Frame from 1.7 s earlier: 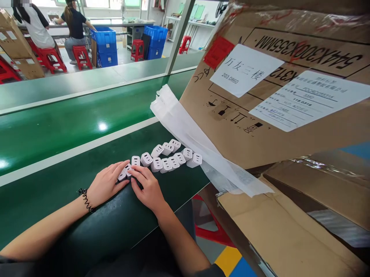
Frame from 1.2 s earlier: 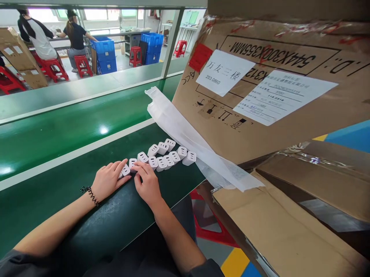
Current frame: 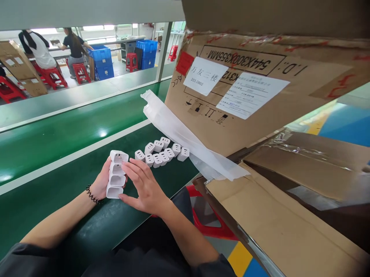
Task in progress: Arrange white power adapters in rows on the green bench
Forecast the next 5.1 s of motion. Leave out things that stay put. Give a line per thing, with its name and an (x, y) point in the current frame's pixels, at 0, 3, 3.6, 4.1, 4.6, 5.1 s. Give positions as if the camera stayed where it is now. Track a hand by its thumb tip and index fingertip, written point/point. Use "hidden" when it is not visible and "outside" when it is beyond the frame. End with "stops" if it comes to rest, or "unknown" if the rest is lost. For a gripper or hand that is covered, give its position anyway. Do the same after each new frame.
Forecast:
first row of four white adapters: (117, 175) (290, 262) (277, 260) hidden hidden hidden
right hand: (121, 194)/(123, 167) (293, 269)/(279, 267) (274, 256)/(268, 250) (315, 252)/(312, 252) (367, 245)/(335, 226) (174, 165)/(168, 151)

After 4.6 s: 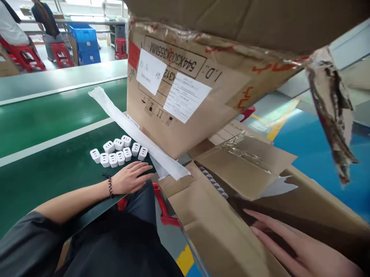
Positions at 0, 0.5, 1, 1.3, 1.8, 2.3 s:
second row of four white adapters: (117, 158) (117, 153) (118, 158) (115, 157) (117, 161) (106, 158)
left hand: (142, 181)/(151, 174) (121, 165)/(122, 151) (122, 166)/(123, 151) (117, 164)/(117, 147) (123, 168)/(124, 152) (103, 140)/(115, 150)
right hand: (255, 231)/(241, 216) (127, 164)/(124, 150) (127, 168)/(123, 155) (129, 168)/(130, 154) (128, 170)/(126, 157) (117, 175)/(121, 158)

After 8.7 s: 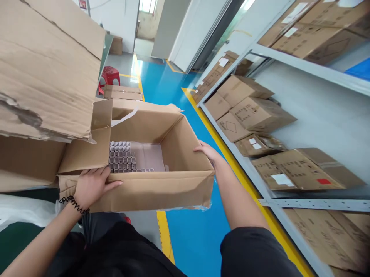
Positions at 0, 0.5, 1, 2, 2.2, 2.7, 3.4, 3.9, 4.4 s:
row of three white adapters: (81, 158) (81, 158) (81, 158) outside outside outside outside outside outside
open cardboard packing box: (142, 160) (155, 159) (124, 161) stops
left hand: (121, 182)/(105, 179) (117, 189)/(115, 173) outside outside outside outside outside outside unknown

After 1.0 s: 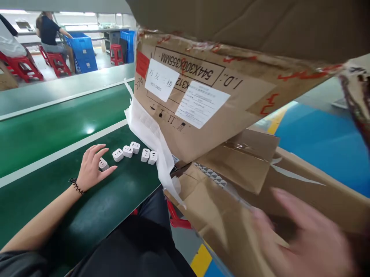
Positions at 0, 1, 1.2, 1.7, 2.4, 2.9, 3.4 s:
row of three white adapters: (117, 155) (110, 161) (111, 161) (113, 161) (113, 163) (112, 160) (98, 160)
left hand: (116, 165)/(111, 148) (110, 164)/(107, 150) (111, 163)/(111, 155) (109, 164)/(113, 159) (113, 169)/(111, 153) (116, 168)/(113, 151) (93, 147)/(108, 152)

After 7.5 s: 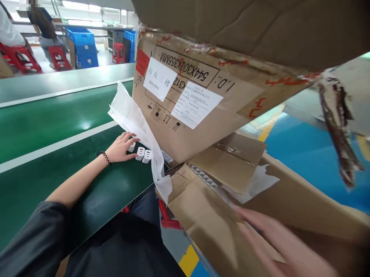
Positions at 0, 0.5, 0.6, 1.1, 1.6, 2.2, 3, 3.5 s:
row of three white adapters: (140, 152) (138, 152) (137, 151) (135, 152) (137, 157) (118, 161) (117, 159) (114, 160)
left hand: (137, 155)/(139, 142) (126, 151)/(135, 139) (125, 151)/(135, 141) (134, 165)/(142, 146) (133, 162)/(139, 147) (114, 172)/(120, 144) (119, 155)/(122, 150) (108, 146)/(122, 151)
right hand: (214, 229)/(204, 209) (139, 163)/(141, 151) (138, 162)/(139, 150) (135, 163)/(136, 153) (131, 163)/(138, 151) (125, 168)/(129, 153) (132, 166)/(130, 154) (118, 172)/(120, 158)

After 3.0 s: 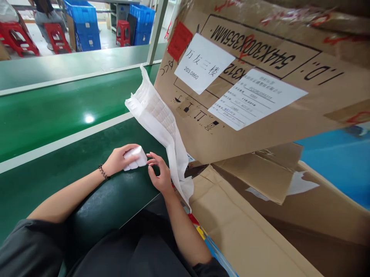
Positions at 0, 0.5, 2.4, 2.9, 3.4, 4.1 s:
row of three white adapters: (135, 158) (133, 159) (239, 209) hidden hidden hidden
left hand: (139, 154)/(138, 147) (125, 143)/(141, 150) unknown
right hand: (151, 166)/(150, 153) (142, 175)/(147, 161) (234, 208)/(232, 203) unknown

